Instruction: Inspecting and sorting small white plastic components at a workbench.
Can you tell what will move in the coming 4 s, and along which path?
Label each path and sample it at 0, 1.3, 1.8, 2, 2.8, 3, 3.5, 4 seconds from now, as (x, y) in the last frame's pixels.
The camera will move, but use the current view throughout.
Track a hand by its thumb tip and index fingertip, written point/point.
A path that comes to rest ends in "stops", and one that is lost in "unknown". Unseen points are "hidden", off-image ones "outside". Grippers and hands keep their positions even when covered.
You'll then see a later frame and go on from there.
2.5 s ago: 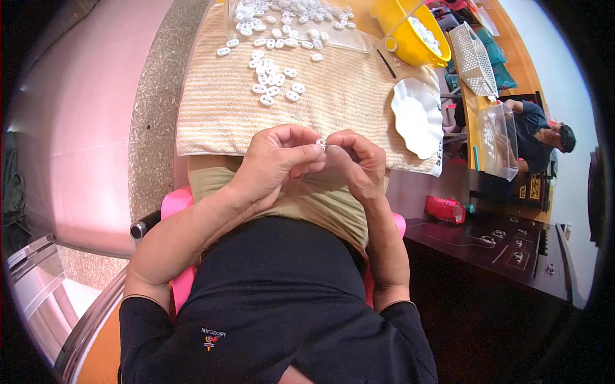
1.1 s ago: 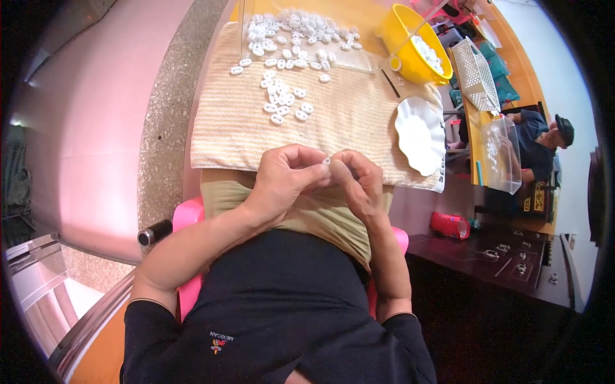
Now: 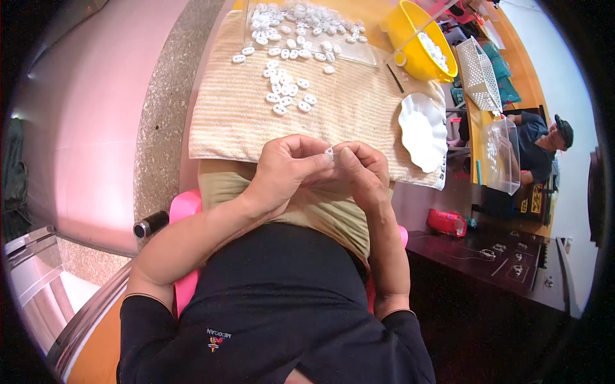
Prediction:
white oval plastic shell: (330, 153) (322, 143) stops
white oval plastic cover with holes: (309, 99) (309, 98) (324, 104) (330, 106) (347, 125) (348, 129) (341, 139) (337, 143)
left hand: (327, 157)/(326, 150) (320, 147)/(318, 140) stops
right hand: (346, 151)/(332, 152) (322, 101)/(317, 91) (322, 110)/(321, 98) (332, 115)/(330, 102) (346, 129)/(342, 118) (347, 131)/(343, 122) (340, 146)/(336, 129) (337, 153)/(334, 134)

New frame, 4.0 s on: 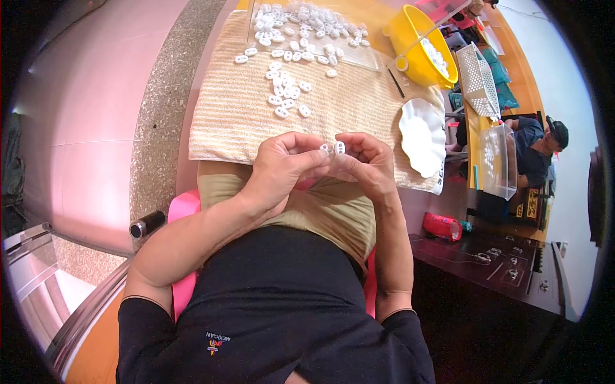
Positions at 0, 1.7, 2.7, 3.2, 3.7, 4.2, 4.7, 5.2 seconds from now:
white oval plastic shell: (325, 149) hidden (336, 155) (337, 157) (341, 155) (341, 157) (341, 162) (340, 162)
white oval plastic cover with holes: (339, 148) (334, 155) (342, 157) (343, 158) (345, 156) (345, 157) (346, 163) (344, 165)
right hand: (338, 157)/(335, 138) (332, 165)/(329, 146) (337, 166)/(336, 147) (335, 167)/(335, 148) (340, 167)/(337, 148) (339, 169)/(340, 145) (337, 174)/(340, 152) (332, 175)/(337, 153)

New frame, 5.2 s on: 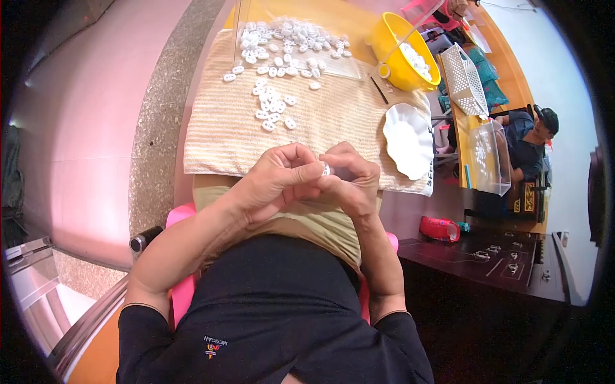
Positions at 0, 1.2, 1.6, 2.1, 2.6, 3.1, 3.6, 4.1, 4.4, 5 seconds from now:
white oval plastic shell: (324, 169) (318, 173) (315, 171) (311, 171) (310, 166) (314, 161) (385, 135) hidden hidden hidden
white oval plastic cover with holes: (326, 170) (319, 173) (317, 172) (313, 171) (312, 166) (317, 162) (386, 136) hidden hidden hidden
left hand: (317, 165)/(315, 166) (313, 167)/(307, 168) (311, 166)/(305, 167) (310, 165)/(302, 167) (306, 161)/(300, 164) (310, 155)/(307, 158) (309, 153)/(305, 153) (312, 157)/(309, 158) stops
right hand: (317, 182)/(321, 160) (310, 185)/(313, 165) (309, 182)/(310, 163) (306, 177)/(305, 161) (305, 174)/(305, 158) (309, 166)/(308, 152) (378, 138)/(388, 126) (463, 65)/(473, 63) (417, 91)/(419, 86) (360, 130)/(361, 127)

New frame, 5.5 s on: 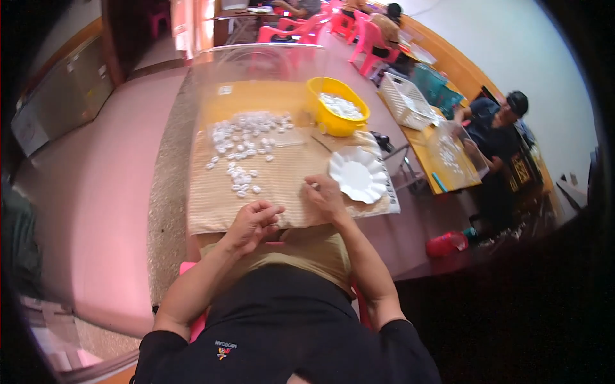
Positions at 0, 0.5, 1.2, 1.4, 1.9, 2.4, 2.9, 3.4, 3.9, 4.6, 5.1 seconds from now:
right hand: (307, 185)/(307, 180) (300, 187)/(300, 185) stops

